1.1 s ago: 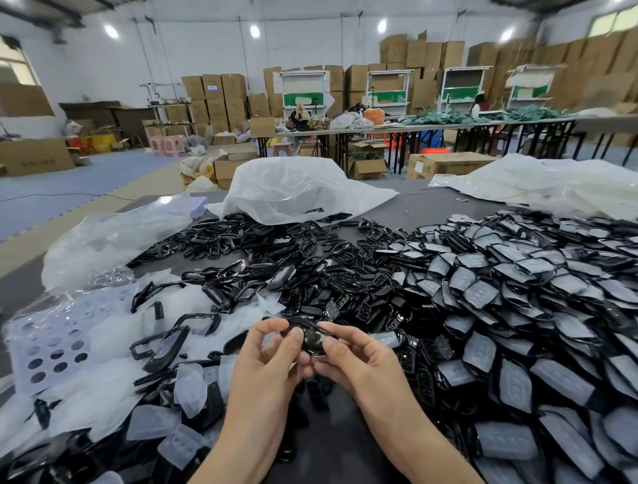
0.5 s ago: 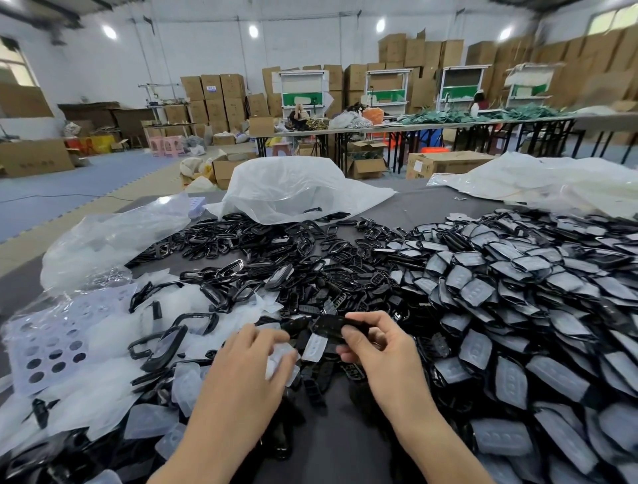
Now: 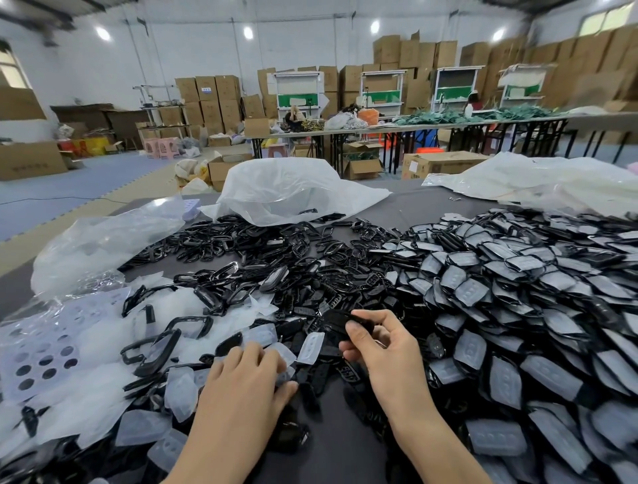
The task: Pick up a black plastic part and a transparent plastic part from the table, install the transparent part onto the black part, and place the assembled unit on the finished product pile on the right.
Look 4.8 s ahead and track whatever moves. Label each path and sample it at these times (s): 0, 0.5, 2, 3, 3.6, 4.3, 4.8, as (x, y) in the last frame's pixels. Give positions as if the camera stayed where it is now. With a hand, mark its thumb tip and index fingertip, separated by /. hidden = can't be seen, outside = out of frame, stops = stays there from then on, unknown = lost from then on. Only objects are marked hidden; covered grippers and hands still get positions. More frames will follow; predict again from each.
black plastic key fob shell: (344, 323) (340, 324) (323, 327) (346, 315) (334, 326) (310, 338) (313, 342)
translucent plastic button pad: (281, 358) (280, 354) (302, 342) (305, 368) (324, 357) (302, 343) (308, 342)
left hand: (290, 418)/(277, 397) (280, 401)/(270, 392) (298, 348)/(297, 346) (308, 349)/(317, 341) (308, 351)/(328, 347) (287, 337)/(283, 335) (293, 340)/(299, 331)
right hand: (347, 324)/(349, 315) (345, 326)/(346, 316) (329, 328)/(326, 315) (351, 321)/(354, 311) (339, 330)/(339, 317) (311, 344)/(307, 332) (316, 343)/(315, 334)

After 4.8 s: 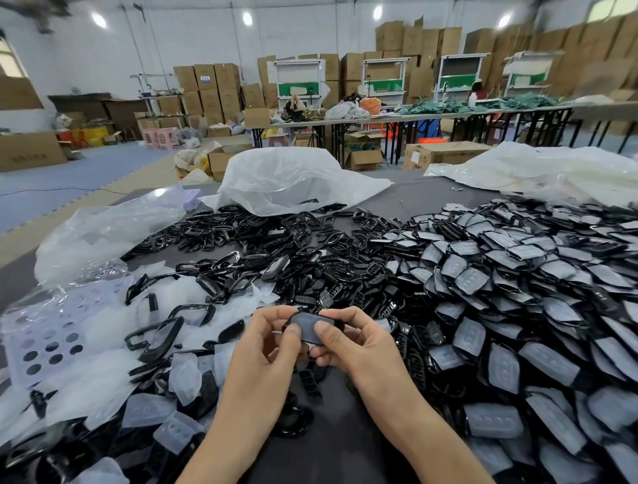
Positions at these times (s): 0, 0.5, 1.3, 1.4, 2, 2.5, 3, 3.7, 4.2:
black plastic key fob shell: (314, 327) (317, 330) (325, 337) (326, 338) (337, 338) (341, 339) (327, 341) (313, 336) (328, 339)
translucent plastic button pad: (310, 327) (313, 330) (322, 338) (323, 339) (339, 342) (341, 340) (327, 343) (313, 337) (324, 339)
left hand: (295, 325)/(301, 317) (301, 328)/(307, 328) (308, 338)/(322, 334) (310, 338)/(324, 336) (314, 353)/(337, 343) (315, 355)/(338, 325) (315, 340)/(316, 319) (310, 337)/(313, 329) (304, 335)/(324, 327)
right hand: (317, 329)/(316, 320) (316, 328)/(317, 321) (313, 332)/(315, 324) (313, 334)/(315, 326) (325, 324)/(333, 327) (328, 321)/(340, 324) (319, 321)/(319, 328) (315, 334)/(308, 326) (333, 332)/(341, 336)

